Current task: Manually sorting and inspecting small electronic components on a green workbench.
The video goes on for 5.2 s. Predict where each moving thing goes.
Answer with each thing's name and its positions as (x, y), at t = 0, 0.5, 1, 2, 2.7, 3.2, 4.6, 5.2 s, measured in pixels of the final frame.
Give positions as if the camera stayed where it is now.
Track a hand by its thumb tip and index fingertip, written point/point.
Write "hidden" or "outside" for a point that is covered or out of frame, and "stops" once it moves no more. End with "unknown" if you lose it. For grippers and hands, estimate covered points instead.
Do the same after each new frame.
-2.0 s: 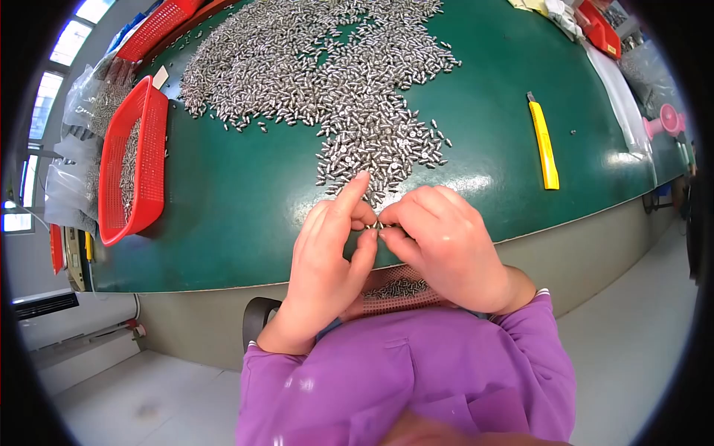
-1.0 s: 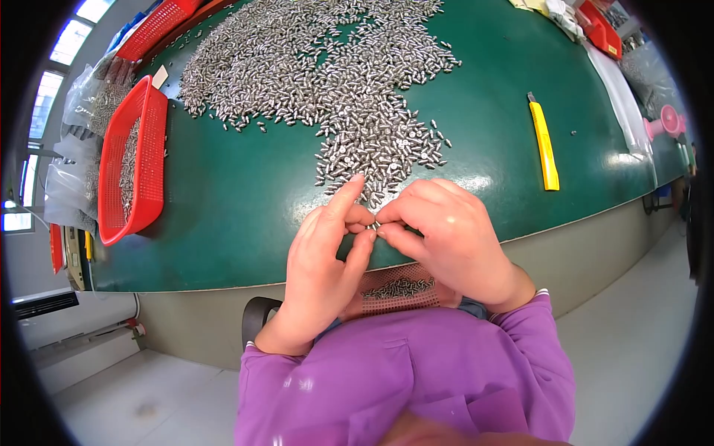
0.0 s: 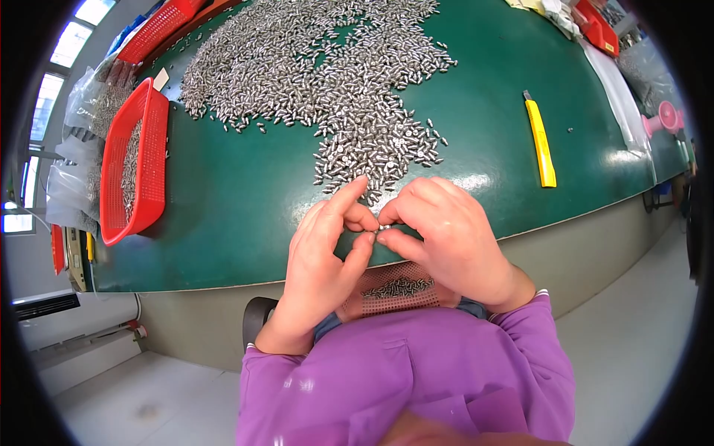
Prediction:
small bunch of silver components: (380, 227) (378, 227) (391, 256) hidden hidden hidden hidden hidden
left hand: (362, 237)/(363, 179) (353, 234)/(351, 173) (365, 256)/(383, 197) (362, 221)/(348, 161) stops
right hand: (391, 236)/(397, 222) (400, 229)/(396, 218) (410, 239)/(404, 236) (390, 214)/(384, 202) (396, 222)/(389, 211) (401, 197)/(401, 188) (386, 215)/(386, 204) (387, 218)/(386, 207)

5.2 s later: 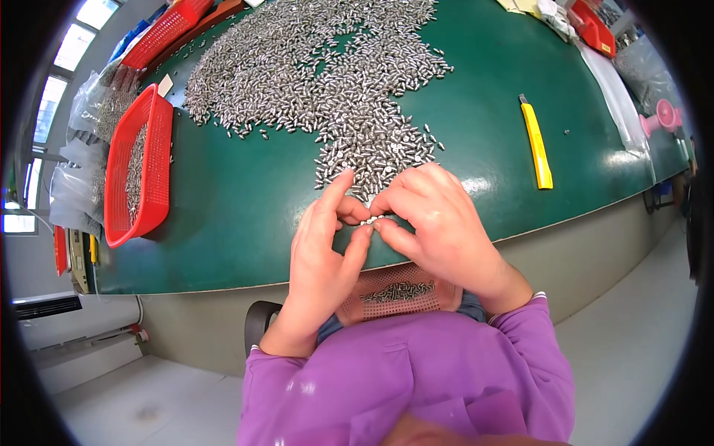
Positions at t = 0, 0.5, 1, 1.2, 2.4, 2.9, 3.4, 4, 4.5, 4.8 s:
small bunch of silver components: (371, 221) (371, 219) (371, 224) (386, 258) hidden hidden hidden hidden hidden hidden
left hand: (362, 228)/(349, 169) (345, 225)/(341, 170) (354, 226)/(353, 174) (363, 259)/(381, 210) (349, 223)/(342, 170) (343, 222)/(344, 174) (346, 229)/(345, 178) (351, 230)/(340, 173) (351, 230)/(336, 174) (344, 229)/(334, 175)
right hand: (386, 222)/(385, 211) (400, 212)/(391, 200) (396, 220)/(389, 212) (406, 252)/(403, 245) (376, 222)/(373, 212) (382, 229)/(368, 215) (387, 228)/(377, 211) (383, 230)/(377, 214) (378, 226)/(377, 215) (372, 226)/(372, 214)

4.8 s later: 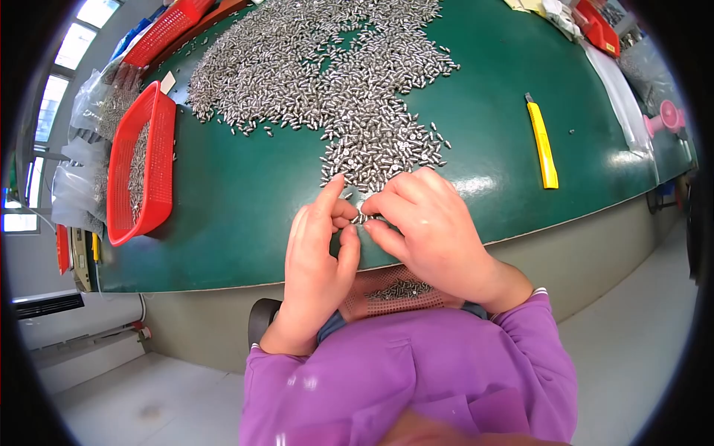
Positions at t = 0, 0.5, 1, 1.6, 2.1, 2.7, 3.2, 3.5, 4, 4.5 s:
left hand: (349, 227)/(339, 174) (353, 229)/(340, 177) (351, 227)/(342, 174) (355, 227)/(346, 173) (357, 226)/(348, 173) (357, 230)/(352, 177) (350, 229)/(348, 186) (349, 230)/(352, 190) (347, 232)/(352, 212) (344, 226)/(348, 204)

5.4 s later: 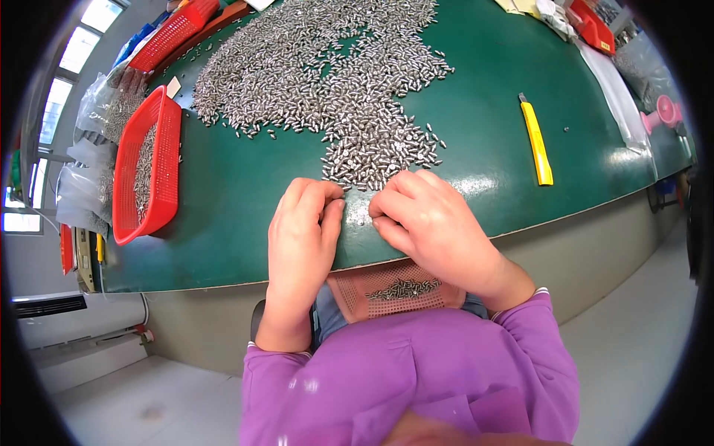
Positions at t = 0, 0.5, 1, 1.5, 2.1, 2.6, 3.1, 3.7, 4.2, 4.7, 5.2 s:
single silver component: hidden hidden hidden hidden (359, 222) (330, 235) (386, 281) (400, 282) (406, 277) (405, 268) (404, 261)
left hand: (335, 204)/(335, 195) (325, 209)/(328, 202) (345, 238)/(343, 226) (346, 236)/(338, 191) (353, 230)/(351, 212) (330, 241)/(326, 232) (376, 284)/(375, 266) (394, 284)/(397, 271) (403, 278)/(406, 266) (402, 266)/(402, 259) (404, 262)/(401, 253)
right hand: (384, 222)/(384, 214) (387, 214)/(394, 203) (406, 211)/(406, 201) (401, 204)/(396, 192) (419, 199)/(417, 190) (412, 214)/(404, 203) (512, 152)/(517, 130) (399, 189)/(390, 183) (417, 178)/(423, 172) (403, 187)/(402, 178) (389, 186)/(389, 173)

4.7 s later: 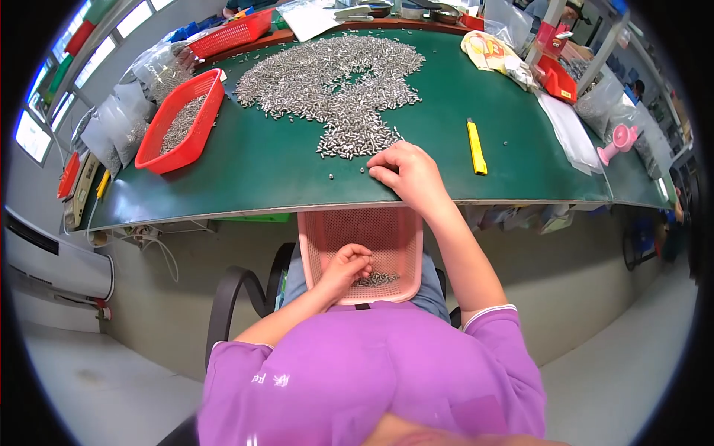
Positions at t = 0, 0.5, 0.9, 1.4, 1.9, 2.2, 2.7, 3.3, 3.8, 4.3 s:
yellow utility knife: (475, 146) (475, 146) (475, 146) (475, 146) (484, 130) (477, 181) (465, 189) (411, 219) (407, 244) (407, 245)
single silver component: (369, 260) (370, 256) (369, 258) (374, 256) (374, 250) (368, 256) (381, 194) (351, 203) (366, 222) (370, 229)
left hand: (367, 257)/(368, 251) (369, 256)/(368, 249) (370, 258)/(369, 252) (370, 254)/(375, 251) (369, 249)/(374, 244) (365, 253)/(369, 250) (371, 195)/(388, 178) (344, 207)/(352, 184) (360, 230)/(357, 211) (365, 237)/(362, 217)
right hand: (374, 170)/(375, 164) (365, 170)/(366, 162) (366, 171)/(369, 160) (456, 133)/(465, 118) (486, 140)/(490, 128) (486, 186)/(471, 167) (458, 216)/(454, 161) (409, 228)/(394, 189) (402, 246)/(392, 220) (398, 250)/(389, 224)

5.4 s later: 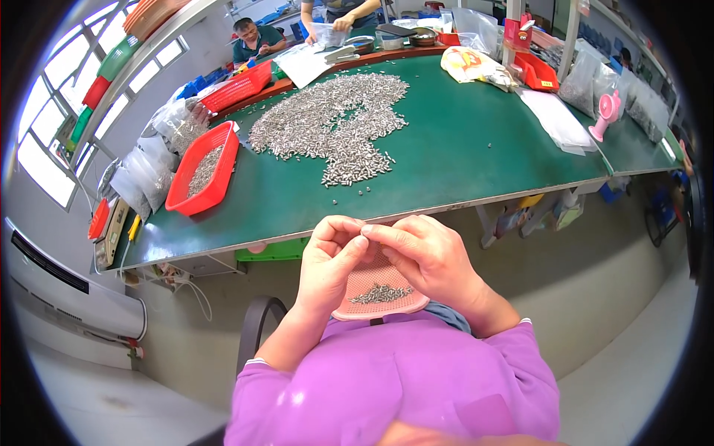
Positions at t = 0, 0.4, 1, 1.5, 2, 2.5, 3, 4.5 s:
yellow utility knife: hidden hidden hidden (513, 170) (571, 187) (479, 162) (459, 147) (459, 147)
left hand: (360, 238)/(355, 226) (358, 240)/(352, 225) (356, 239)/(355, 226) (350, 227)/(354, 208) (391, 253)/(398, 250) (410, 299)/(413, 295) (414, 302)/(415, 298) (333, 215)/(330, 193)
right hand: (388, 254)/(366, 227) (388, 253)/(366, 228) (391, 244)/(375, 223) (514, 167)/(512, 144) (557, 176)/(565, 183) (457, 154)/(465, 148) (413, 163)/(420, 165) (402, 194)/(401, 189)

